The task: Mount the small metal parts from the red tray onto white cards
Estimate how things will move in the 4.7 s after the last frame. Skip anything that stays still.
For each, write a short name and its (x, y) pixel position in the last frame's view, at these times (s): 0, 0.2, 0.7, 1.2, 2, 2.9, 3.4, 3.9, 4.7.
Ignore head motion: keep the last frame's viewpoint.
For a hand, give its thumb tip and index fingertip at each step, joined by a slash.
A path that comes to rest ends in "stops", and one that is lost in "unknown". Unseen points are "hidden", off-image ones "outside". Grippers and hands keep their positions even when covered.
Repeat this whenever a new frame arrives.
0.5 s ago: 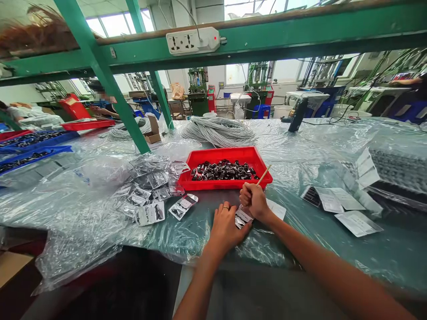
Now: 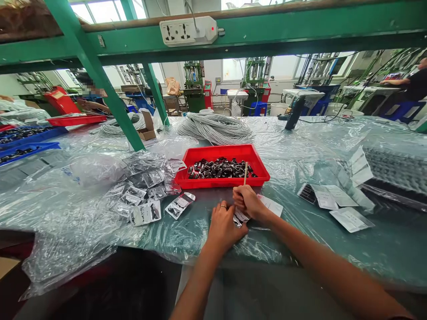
thin wooden stick: (245, 182) (253, 177) (230, 202) (230, 189) (230, 189) (230, 189) (230, 189) (223, 189) (314, 165)
white foil blister card: (241, 217) (238, 214) (203, 200) (220, 158) (215, 156) (216, 153) (206, 152) hidden hidden
white foil blister card: (270, 207) (270, 207) (270, 207) (270, 207) (270, 207) (270, 207) (270, 207) (270, 207) (289, 220)
left hand: (241, 225)/(238, 214) (236, 224)/(234, 211) (203, 189)/(204, 189) (219, 151)/(219, 151) (213, 155)/(210, 150) (215, 153)/(214, 149) (202, 151)/(201, 147) (149, 174)/(140, 160) (284, 231)/(277, 204)
right hand: (233, 191)/(244, 200) (239, 188)/(250, 196) (234, 197)/(226, 199) (218, 153)/(217, 156) (215, 161)/(211, 157) (218, 162)/(213, 157) (224, 150)/(222, 153) (231, 197)/(224, 198) (294, 172)/(288, 175)

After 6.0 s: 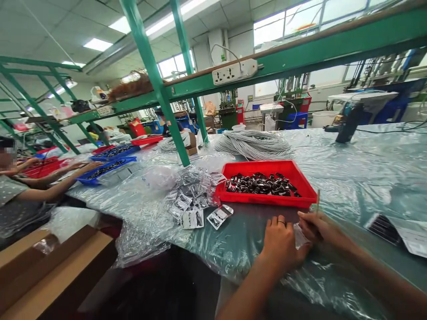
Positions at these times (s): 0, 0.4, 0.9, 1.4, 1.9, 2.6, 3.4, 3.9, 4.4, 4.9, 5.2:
thin wooden stick: (318, 210) (292, 181) (283, 197) (274, 203) (292, 197) (273, 202) (283, 209) (289, 213) stops
white foil blister card: (300, 236) (275, 232) (270, 232) (267, 235) (269, 230) (270, 235) (259, 185) (255, 166) (248, 170) stops
left hand: (313, 248)/(291, 228) (282, 243)/(264, 225) (274, 240)/(263, 226) (277, 240)/(262, 228) (269, 241)/(259, 225) (269, 244)/(262, 232) (252, 184)/(247, 181) (256, 166)/(254, 165) (247, 167)/(243, 167) (255, 169)/(252, 167) (256, 171)/(252, 167)
right hand: (296, 209)/(312, 232) (272, 188)/(264, 191) (266, 193)/(267, 213) (257, 210)/(271, 227) (270, 191)/(273, 212) (255, 205)/(261, 224) (278, 193)/(267, 185) (254, 172)/(252, 163) (265, 170)/(265, 169) (255, 176)/(253, 166) (252, 175)/(251, 167)

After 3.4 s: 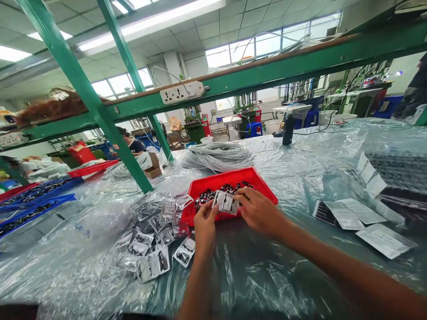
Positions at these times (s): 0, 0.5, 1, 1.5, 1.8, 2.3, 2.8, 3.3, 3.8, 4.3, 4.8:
thin wooden stick: (249, 224) (255, 227) (255, 227) (255, 227) (255, 227) (255, 227) (255, 227) (255, 227) (255, 227) (258, 227) (274, 217)
white foil blister card: (225, 203) (220, 181) (215, 187) (218, 186) (215, 186) (218, 188) (214, 186) (213, 186) (214, 190) hidden hidden
left hand: (218, 204)/(214, 201) (220, 183)/(219, 181) (212, 185)/(209, 185) (219, 186)/(217, 184) (220, 188)/(217, 184) (222, 189)/(218, 186) (212, 184)/(212, 187) (220, 187)/(215, 184) (219, 192)/(214, 186) (166, 198)/(142, 193) (200, 187)/(191, 175)
right hand: (243, 207)/(233, 200) (220, 189)/(217, 180) (230, 184)/(230, 183) (222, 192)/(218, 182) (218, 193)/(217, 184) (220, 195)/(224, 192) (223, 192)/(220, 182) (224, 192)/(218, 179) (225, 190)/(221, 185) (259, 223)/(253, 227) (332, 214)/(342, 208)

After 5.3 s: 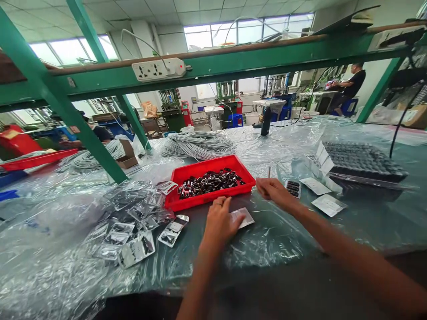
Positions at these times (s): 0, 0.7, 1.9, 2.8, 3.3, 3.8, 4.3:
thin wooden stick: (269, 180) (249, 193) (249, 192) (248, 193) (255, 211) stops
white foil blister card: (242, 218) (241, 224) (238, 227) (237, 229) (217, 188) (202, 162) (200, 168)
left hand: (238, 212)/(232, 201) (245, 227)/(234, 216) (246, 233)/(233, 220) (239, 238)/(231, 220) (216, 194)/(210, 182) (204, 167)/(203, 164) (196, 173)/(195, 169)
right hand: (253, 179)/(261, 194) (233, 191)/(247, 207) (233, 197)/(247, 209) (235, 201)/(248, 213) (223, 197)/(218, 182) (205, 173)/(201, 163) (210, 172)/(210, 174)

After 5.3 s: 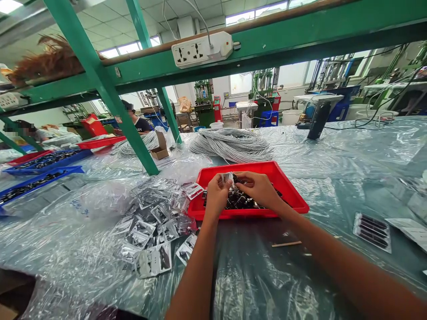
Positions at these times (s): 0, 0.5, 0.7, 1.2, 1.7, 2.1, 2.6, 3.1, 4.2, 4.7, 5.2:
thin wooden stick: (299, 243) (299, 243) (299, 243) (299, 243) (294, 236) (321, 242) (355, 249) (285, 245) (278, 218) (291, 220) (280, 232)
white foil blister card: (372, 232) (372, 232) (372, 232) (372, 232) (372, 232) (368, 226) (356, 248) (277, 308) (267, 271) (268, 268) (262, 273)
left hand: (235, 181)/(231, 181) (233, 176)/(231, 173) (236, 180)/(229, 174) (226, 182)/(221, 176) (188, 172)/(169, 155) (225, 195)/(222, 183) outside/(255, 306) outside/(246, 300) (268, 275)/(263, 250) (273, 277)/(255, 251) (273, 277)/(258, 259)
right hand: (237, 185)/(232, 178) (239, 185)/(229, 173) (235, 189)/(229, 177) (237, 189)/(238, 193) (303, 252)/(293, 246) (352, 230)/(357, 225) (348, 257)/(357, 258) (279, 253)/(285, 260) (258, 221)/(272, 240) (267, 220)/(281, 241) (254, 234)/(271, 254)

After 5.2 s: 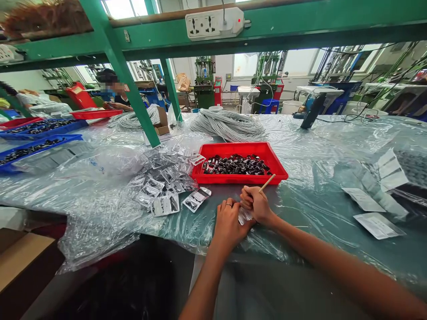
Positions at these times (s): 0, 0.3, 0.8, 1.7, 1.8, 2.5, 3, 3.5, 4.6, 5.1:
thin wooden stick: (262, 188) (274, 189) (252, 183) (279, 209) stops
white foil blister card: (246, 213) (251, 212) (244, 217) (244, 188) (247, 175) (236, 151) (231, 148) (230, 150) (225, 149) (214, 146)
left hand: (252, 220)/(243, 210) (256, 223)/(244, 207) (249, 225)/(240, 214) (236, 190)/(231, 182) (240, 174)/(235, 171) (234, 149)/(230, 150) (231, 146)/(230, 149) (236, 153)/(232, 149) (235, 154)/(227, 147) (217, 150)/(210, 142)
right hand: (243, 187)/(253, 201) (254, 191)/(267, 205) (234, 184)/(243, 197) (283, 198)/(278, 192) (269, 187)/(262, 178) (241, 155)/(241, 158) (236, 157)/(229, 151) (233, 157)/(233, 153) (230, 161)/(230, 148) (233, 159)/(231, 154)

